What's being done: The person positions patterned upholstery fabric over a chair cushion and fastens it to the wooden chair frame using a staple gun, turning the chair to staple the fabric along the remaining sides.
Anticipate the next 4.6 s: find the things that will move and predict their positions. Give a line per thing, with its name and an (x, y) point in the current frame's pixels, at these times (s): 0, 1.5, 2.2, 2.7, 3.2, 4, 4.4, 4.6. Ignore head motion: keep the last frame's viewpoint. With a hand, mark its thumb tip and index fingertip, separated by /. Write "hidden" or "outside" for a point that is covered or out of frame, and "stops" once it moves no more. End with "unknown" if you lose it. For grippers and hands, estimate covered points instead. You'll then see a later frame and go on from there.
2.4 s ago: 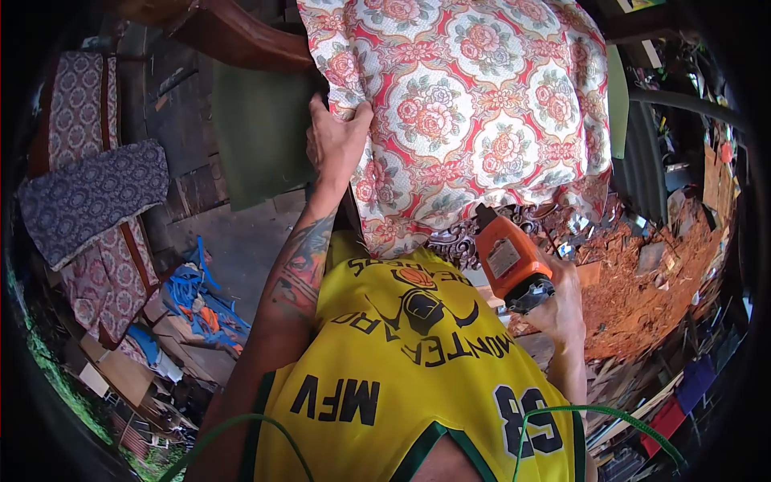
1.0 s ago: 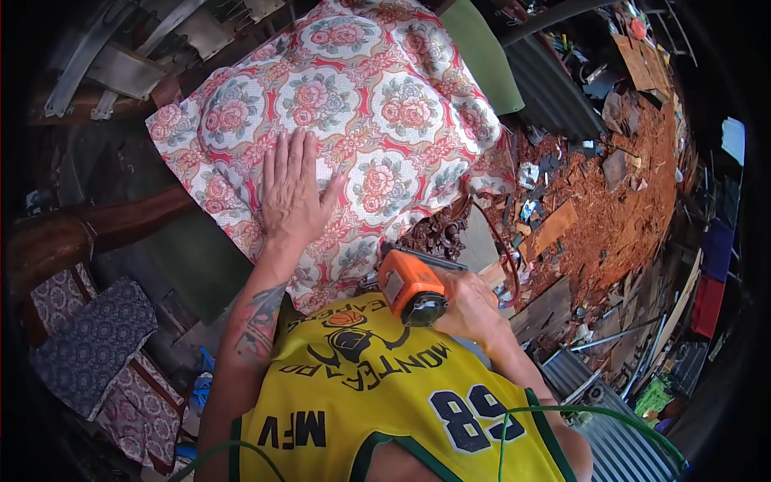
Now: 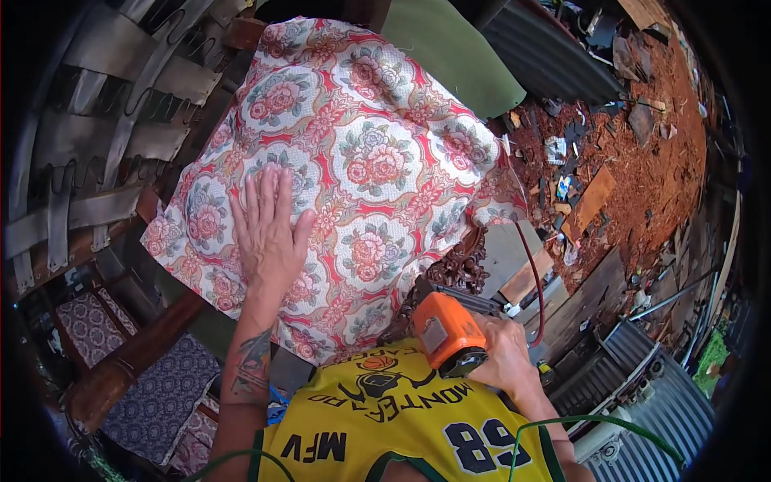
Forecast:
orange pneumatic staple gun: (449, 331) (514, 270) (184, 119) (191, 128) (188, 117) (187, 131) (190, 128) (186, 117)
red and white floral upholstery fabric: (331, 193) (271, 193) (234, 204) stops
left hand: (307, 212)/(286, 170) (273, 173)/(231, 147) (235, 182)/(205, 167) (230, 177)/(210, 160) (226, 165)/(209, 158) (226, 163)/(206, 160) (226, 175)/(207, 161) (228, 178)/(208, 163)
right hand: (454, 356)/(459, 313) (501, 311)/(515, 282) (181, 141)/(194, 140) (187, 148)/(201, 145) (183, 134)/(197, 131) (181, 147)/(196, 146) (182, 149)/(197, 145) (181, 134)/(195, 133)

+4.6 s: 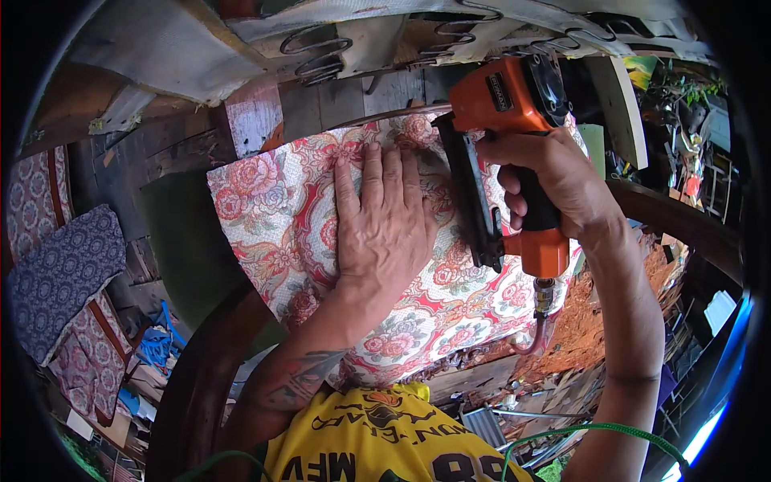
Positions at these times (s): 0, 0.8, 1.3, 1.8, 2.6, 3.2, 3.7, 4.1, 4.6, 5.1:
orange pneumatic staple gun: (512, 142) (469, 142) (472, 148) (465, 145) (462, 133) (496, 168) (496, 172) (495, 168) (509, 178) (482, 151)
red and white floral upholstery fabric: (406, 241) (403, 243) (401, 242) (400, 239) (395, 242) (398, 232) (392, 227) (392, 218) (403, 217) (397, 232)
left hand: (421, 204)/(403, 154) (434, 207)/(409, 157) (436, 206)/(408, 153) (438, 206)/(414, 165) (425, 211)/(400, 154) (383, 140)/(357, 107) (383, 185)/(385, 161) (386, 191)/(382, 168) (419, 221)/(421, 159) (417, 210)/(408, 157)
right hand: (488, 149)/(483, 156) (440, 155)/(438, 151) (445, 160)/(444, 158) (442, 156)/(446, 163) (435, 139)/(442, 150) (470, 172)/(468, 174) (474, 176)/(471, 176) (471, 178)/(471, 176) (479, 187)/(486, 189) (455, 169)/(461, 172)

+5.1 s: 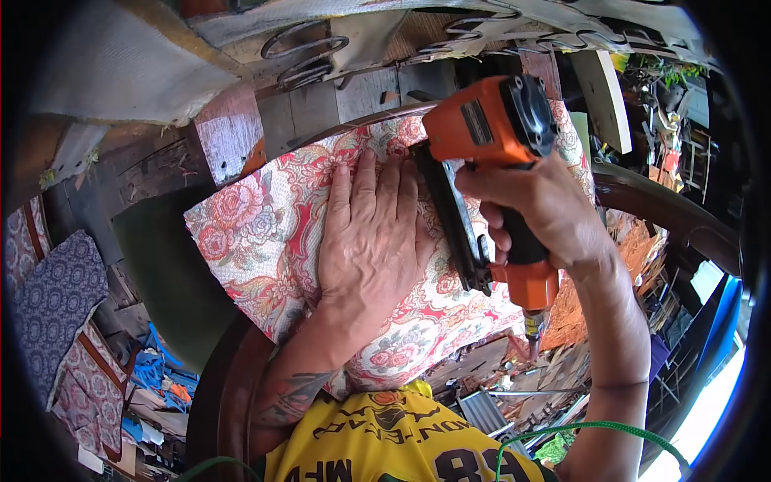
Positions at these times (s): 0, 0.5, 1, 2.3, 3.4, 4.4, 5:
orange pneumatic staple gun: (494, 163) (481, 154) (474, 160) (474, 165) (454, 162) (445, 174) (448, 176)
left hand: (417, 221)/(404, 165) (422, 226)/(402, 164) (424, 221)/(402, 167) (410, 229)/(389, 175) (404, 229)/(378, 174) (385, 225)/(377, 188) (392, 228)/(380, 181)
right hand: (467, 185)/(469, 184) (455, 171)/(454, 172) (444, 178)/(451, 187) (446, 184)/(456, 193) (422, 187)/(427, 180) (418, 195)/(423, 206) (420, 189)/(433, 213)

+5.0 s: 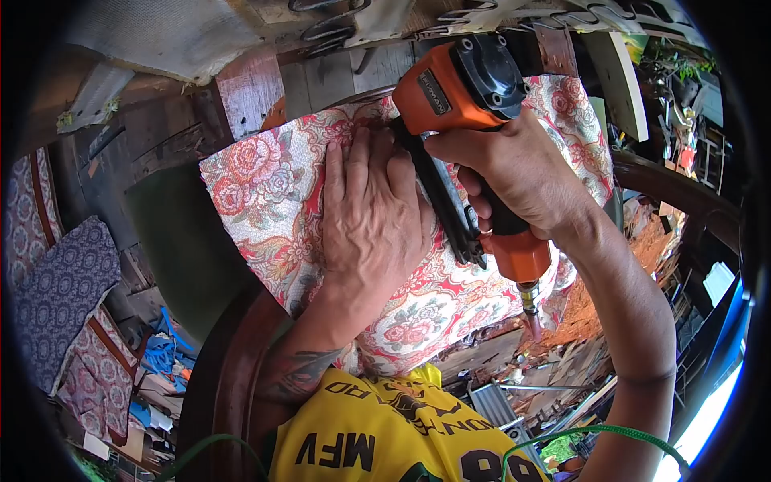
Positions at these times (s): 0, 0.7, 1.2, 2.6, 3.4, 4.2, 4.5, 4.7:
orange pneumatic staple gun: (467, 133) (468, 127) (459, 134) (442, 142) (443, 140) (439, 153) (429, 146) (420, 142)
red and white floral upholstery fabric: (412, 217) (417, 224) (418, 230) (416, 234) (416, 230) (415, 233) stops
left hand: (411, 193)/(400, 143) (396, 202)/(370, 145) (393, 205)/(369, 150) (394, 229)/(364, 172) (384, 232)/(357, 174) stops
right hand: (440, 143)/(453, 170) (436, 140)/(449, 158) (423, 152)/(437, 168) (411, 160)/(423, 171) (407, 154)/(425, 171) (404, 170)/(418, 182) (394, 166)/(410, 182) (388, 166)/(402, 173)

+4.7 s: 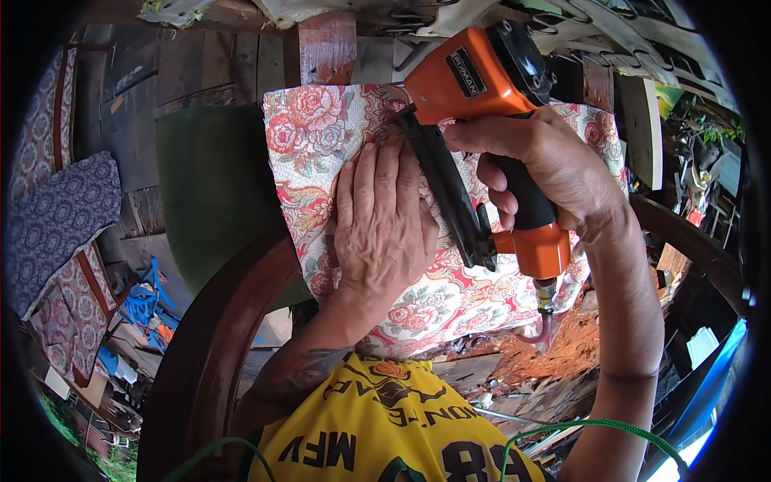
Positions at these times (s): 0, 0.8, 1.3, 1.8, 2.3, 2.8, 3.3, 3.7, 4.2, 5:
orange pneumatic staple gun: (484, 123) (483, 132) (481, 137) (483, 135) (474, 148) (505, 137) (462, 147) (452, 147) (456, 145) (446, 157)
left hand: (421, 209)/(406, 147) (424, 206)/(411, 159) (425, 203)/(410, 157) (425, 206)/(411, 158) (427, 210)/(411, 160) (421, 219)/(403, 166) (424, 220)/(402, 168) (420, 219)/(403, 183) (420, 224)/(406, 185) (419, 228)/(403, 202)
right hand: (455, 135)/(460, 147) (450, 138)/(459, 160) (451, 146)/(466, 175) (443, 136)/(462, 165) (438, 158)/(444, 171) (472, 159)/(483, 176) (433, 166)/(454, 188) (423, 167)/(443, 183) (431, 164)/(449, 183) (420, 183)/(433, 187)

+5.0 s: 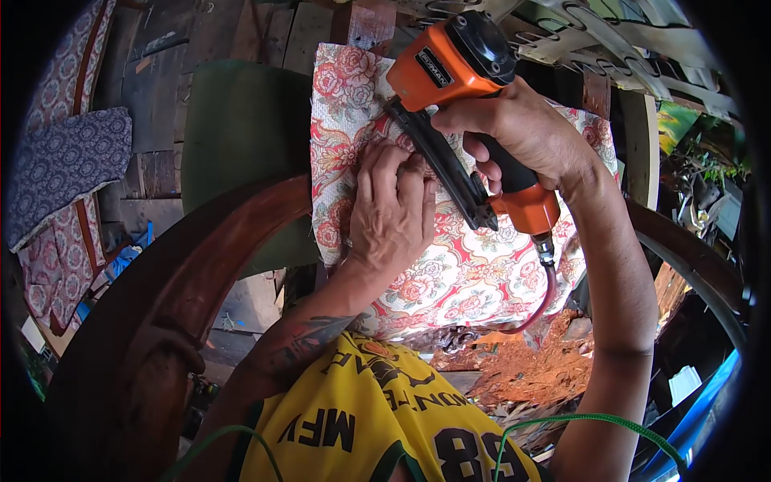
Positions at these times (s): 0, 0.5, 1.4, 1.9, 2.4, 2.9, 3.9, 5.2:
orange pneumatic staple gun: (463, 106) (461, 105) (452, 108) (590, 260) (517, 341) (493, 374) (534, 350) (486, 413)
red and white floral upholstery fabric: (458, 196) (456, 198) (457, 201) (451, 199) (445, 195) (442, 200) stops
left hand: (429, 187)/(418, 158) (428, 187)/(419, 157) (426, 195)/(414, 156) (453, 137)/(445, 93) (478, 185)/(489, 136) (451, 228)/(459, 177) (470, 263)/(496, 225) (335, 301)/(340, 272)
right hand: (441, 121)/(449, 133) (440, 118)/(445, 130) (422, 124)/(430, 122) (559, 272)/(577, 235) (482, 370)/(500, 360) (471, 396)/(487, 389) (493, 370)/(526, 358) (460, 414)/(465, 417)

